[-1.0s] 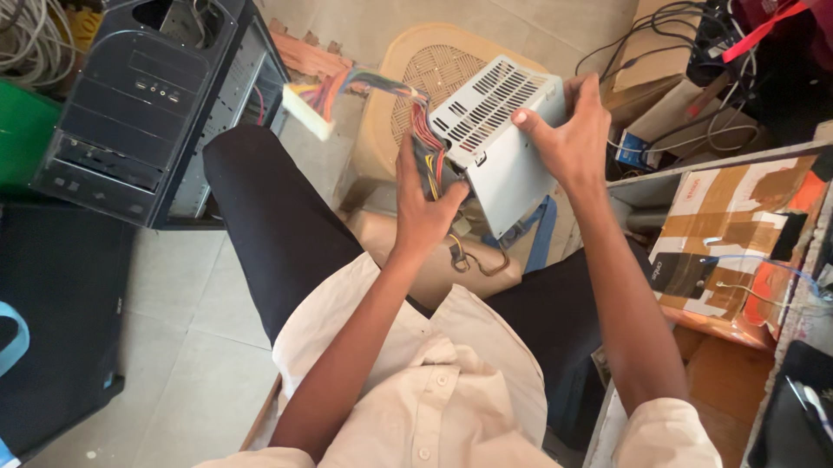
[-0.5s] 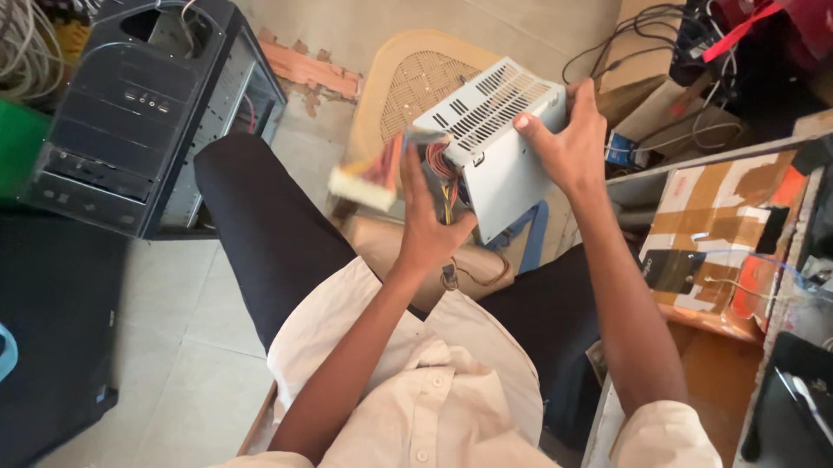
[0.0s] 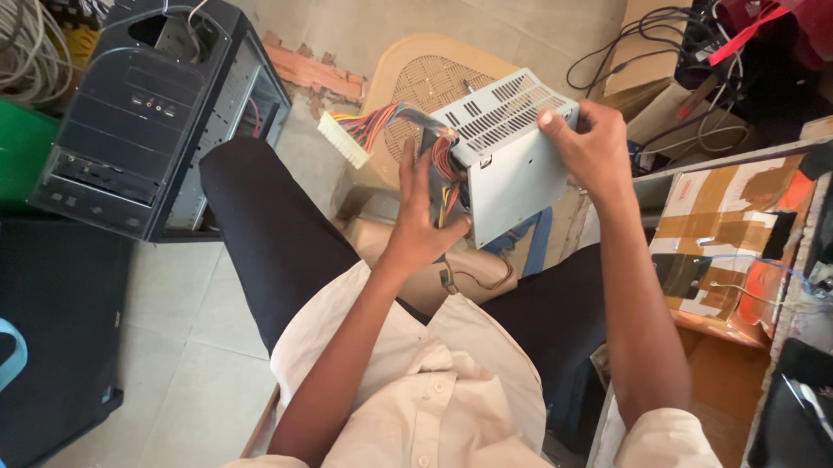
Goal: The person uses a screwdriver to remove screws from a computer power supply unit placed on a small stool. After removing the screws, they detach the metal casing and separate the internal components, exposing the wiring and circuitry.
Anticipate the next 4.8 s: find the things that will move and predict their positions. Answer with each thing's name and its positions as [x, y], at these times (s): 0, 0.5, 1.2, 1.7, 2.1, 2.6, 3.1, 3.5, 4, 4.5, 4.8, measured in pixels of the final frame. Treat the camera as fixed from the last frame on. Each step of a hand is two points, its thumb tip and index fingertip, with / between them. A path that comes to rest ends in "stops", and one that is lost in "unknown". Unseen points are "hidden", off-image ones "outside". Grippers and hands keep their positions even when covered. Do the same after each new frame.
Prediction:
vented grey metal power supply cover: [505, 153] [506, 151] [503, 148] [503, 150] [499, 142] [696, 74] [704, 173] [661, 208] [663, 264] [575, 322] [553, 348]
power supply base with circuit board and wires: [452, 189] [450, 192] [457, 190] [450, 194] [437, 188] [496, 178] [488, 172] [484, 160] [512, 164] stops
left hand: [467, 220]/[432, 142] [401, 176]/[370, 119] [446, 198]/[434, 155] [447, 203]/[426, 177] [434, 191]/[418, 171] [435, 188]/[420, 167] [425, 151]/[410, 140] [428, 121]/[415, 96] [552, 270]/[578, 180] [468, 304]/[543, 239] [536, 255]/[518, 259]
right hand: [541, 115]/[554, 124] [553, 110]/[552, 126] [554, 104]/[554, 125] [549, 96]/[552, 125] [566, 67]/[550, 97] outside/[786, 51] [737, 193]/[709, 213] [681, 234]/[666, 247] [663, 248]/[646, 257] [672, 239]/[641, 278] [641, 258]/[623, 286]

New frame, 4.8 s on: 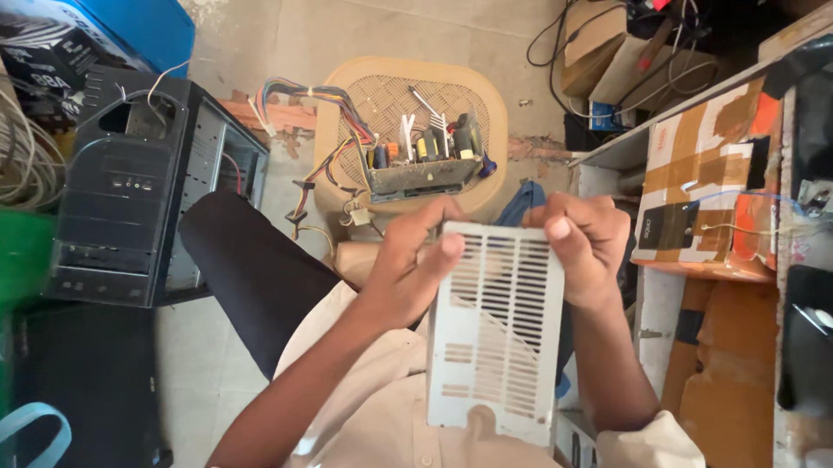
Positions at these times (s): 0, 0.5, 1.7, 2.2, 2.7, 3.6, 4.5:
vented grey metal power supply cover: [497, 328] [491, 358] [490, 361] [405, 318] [44, 212] [104, 207] [119, 202]
left hand: [455, 241]/[453, 247] [439, 257]/[419, 280] [450, 264]/[424, 292] [377, 243]/[361, 261] outside [77, 230]/[59, 224] [387, 288]/[395, 256]
right hand: [556, 220]/[560, 251] [564, 262]/[547, 277] [568, 257]/[544, 279] [516, 252]/[507, 214] [480, 220]/[483, 220] [458, 236]/[463, 232] [457, 237]/[460, 235]

